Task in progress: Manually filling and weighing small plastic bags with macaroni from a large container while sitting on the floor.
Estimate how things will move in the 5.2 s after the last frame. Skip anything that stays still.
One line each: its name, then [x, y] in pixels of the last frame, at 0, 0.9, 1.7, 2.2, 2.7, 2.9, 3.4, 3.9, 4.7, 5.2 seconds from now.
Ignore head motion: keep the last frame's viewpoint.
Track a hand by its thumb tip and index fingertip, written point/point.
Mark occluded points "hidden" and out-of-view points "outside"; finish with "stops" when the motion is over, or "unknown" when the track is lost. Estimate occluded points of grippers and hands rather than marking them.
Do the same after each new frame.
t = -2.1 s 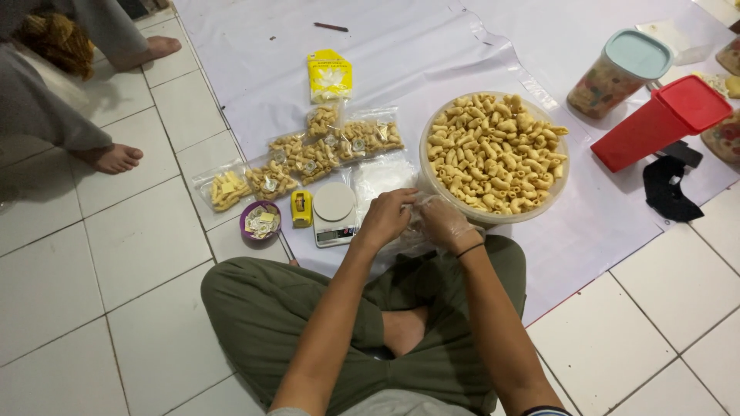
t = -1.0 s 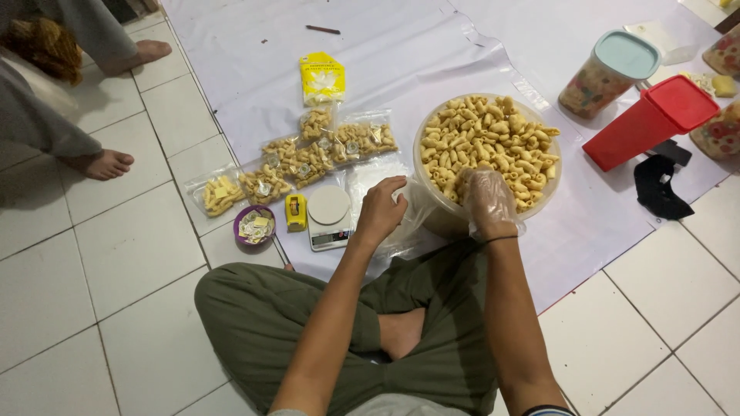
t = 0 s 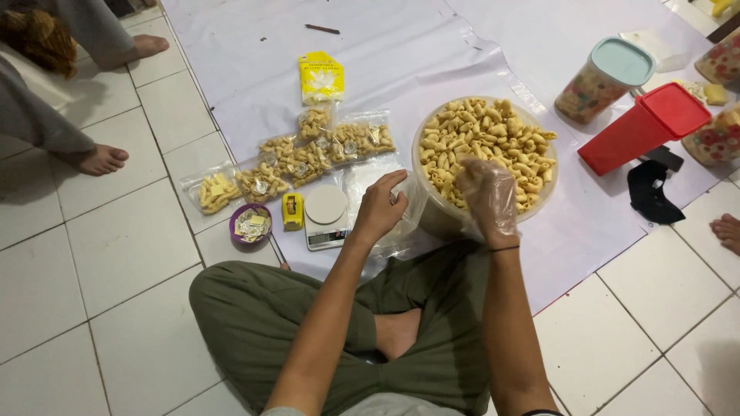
small clear plastic bag of macaroni: [408, 214] [409, 215] [408, 217] [405, 226] stops
right hand: [458, 170]/[458, 161] [443, 192]/[443, 175] [447, 179]/[448, 165] [409, 210]/[404, 188] [460, 187]/[483, 168] [468, 181]/[474, 171] [482, 169]/[480, 173] [436, 172]/[440, 159] [418, 214]/[412, 193] [433, 183]/[436, 169]

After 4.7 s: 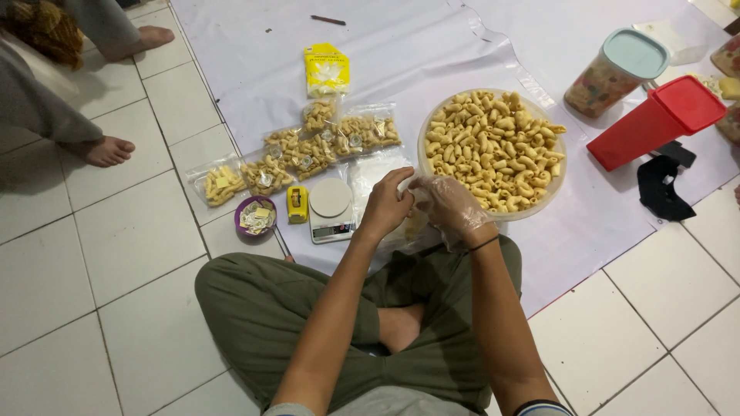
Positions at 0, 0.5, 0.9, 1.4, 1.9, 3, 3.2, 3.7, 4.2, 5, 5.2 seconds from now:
small clear plastic bag of macaroni: [412, 223] [414, 218] [413, 220] [412, 219] [411, 220] [408, 217] [411, 217] [412, 218] [405, 217] [395, 216] [376, 207]
left hand: [404, 195]/[412, 174] [404, 195]/[411, 172] [405, 197]/[411, 174] [404, 197]/[411, 175] [404, 197]/[411, 175] [400, 192]/[406, 171] [402, 193]/[408, 173] [403, 193]/[410, 172] [397, 193]/[403, 172] [383, 194]/[392, 173] [367, 189]/[378, 170]
right hand: [425, 208]/[419, 187] [440, 177]/[443, 162] [496, 176]/[518, 154] [507, 163]/[500, 164] [505, 162]/[506, 163] [451, 181]/[456, 164] [458, 187]/[468, 157] [461, 180]/[454, 170] [475, 164]/[472, 162] [396, 206]/[394, 192] [384, 199]/[385, 197]

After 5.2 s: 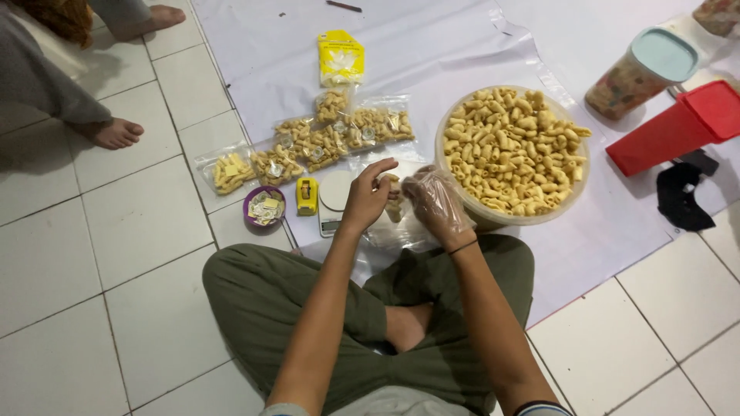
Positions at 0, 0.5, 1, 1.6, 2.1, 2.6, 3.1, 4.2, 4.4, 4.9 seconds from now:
small clear plastic bag of macaroni: [394, 201] [367, 189] [363, 173] [342, 188] stops
left hand: [386, 183]/[398, 163] [354, 215]/[353, 202] [393, 230]/[389, 218] [303, 202]/[304, 195] [309, 213]/[309, 204] [309, 208]/[310, 197] [320, 207]/[313, 186] [392, 203]/[397, 196] [392, 224]/[398, 210] [388, 231]/[388, 207]
right hand: [403, 193]/[404, 192] [372, 164]/[373, 168] [366, 152]/[362, 154] [364, 185]/[363, 180] [378, 193]/[379, 189] [348, 225]/[346, 217] [351, 215]/[350, 212] [414, 221]/[415, 209] [412, 210]/[417, 195] [402, 210]/[397, 191]

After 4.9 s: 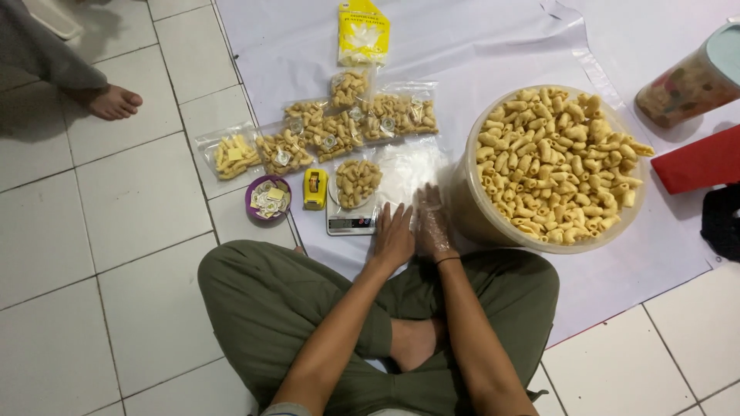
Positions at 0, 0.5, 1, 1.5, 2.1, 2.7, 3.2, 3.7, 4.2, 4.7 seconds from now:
left hand: [409, 234]/[410, 207] [406, 233]/[410, 207] [406, 232]/[405, 208] [404, 235]/[401, 209] [405, 231]/[402, 213] [497, 184]/[497, 149] [515, 182]/[525, 153] [481, 187]/[486, 170] [405, 217]/[407, 205] [394, 217]/[395, 206]
right hand: [425, 211]/[421, 190] [418, 227]/[423, 193] [415, 221]/[423, 219] [417, 224]/[423, 215] [423, 217]/[424, 194] [536, 187]/[545, 172] [591, 142]/[621, 134] [576, 173]/[564, 171] [594, 171]/[593, 164] [545, 176]/[548, 163]

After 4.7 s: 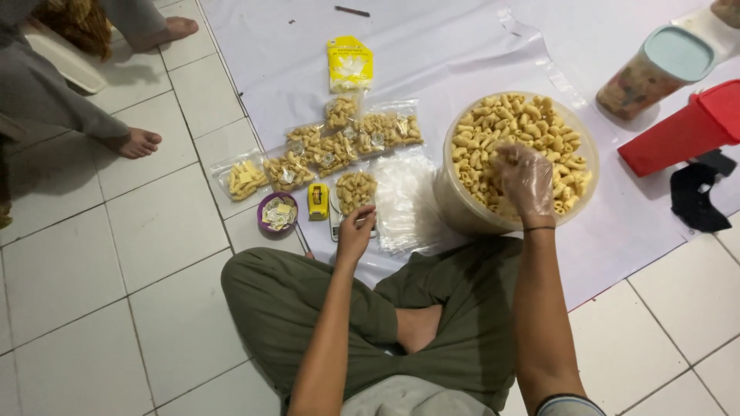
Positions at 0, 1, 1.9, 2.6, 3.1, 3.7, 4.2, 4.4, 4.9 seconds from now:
left hand: [373, 217]/[374, 208] [403, 243]/[405, 236] [336, 228]/[337, 220] [358, 204]/[358, 190] [488, 198]/[483, 175] [428, 203]/[428, 185] [319, 222]/[317, 210] stops
right hand: [491, 163]/[492, 152] [485, 156]/[480, 153] [397, 179]/[401, 175] [490, 179]/[493, 164] [535, 164]/[525, 166] [524, 172]/[522, 165] [405, 184]/[412, 178] [404, 184]/[412, 181] [394, 177]/[397, 181]

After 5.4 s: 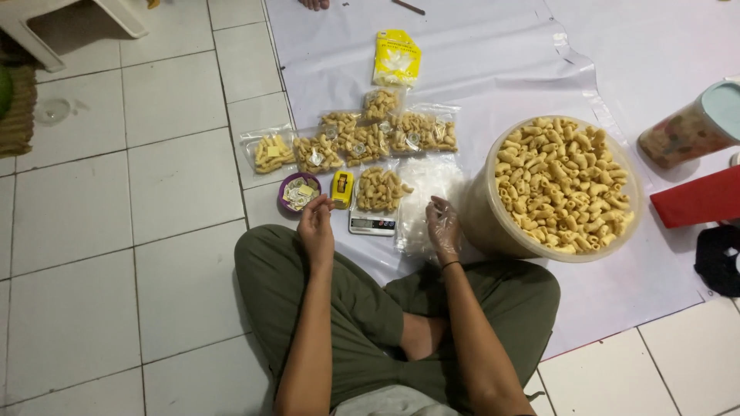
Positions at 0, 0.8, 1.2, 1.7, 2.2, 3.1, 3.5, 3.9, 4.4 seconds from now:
small clear plastic bag of macaroni: [380, 190] [386, 187] [407, 227] [389, 213] [404, 202] [368, 183] stops
left hand: [325, 207]/[326, 195] [365, 207]/[366, 198] [380, 195]/[380, 184] [378, 185]/[382, 177] [331, 177]/[332, 165] [338, 189]/[342, 179] [329, 192]/[334, 183] [331, 195]/[335, 185] [400, 188]/[406, 174]
right hand: [429, 203]/[431, 197] [395, 174]/[394, 176] [406, 203]/[411, 204] [406, 218]/[401, 206] [404, 180]/[410, 190] [386, 187]/[390, 182] [458, 198]/[460, 186] [464, 198]/[468, 189] [523, 189]/[529, 180]

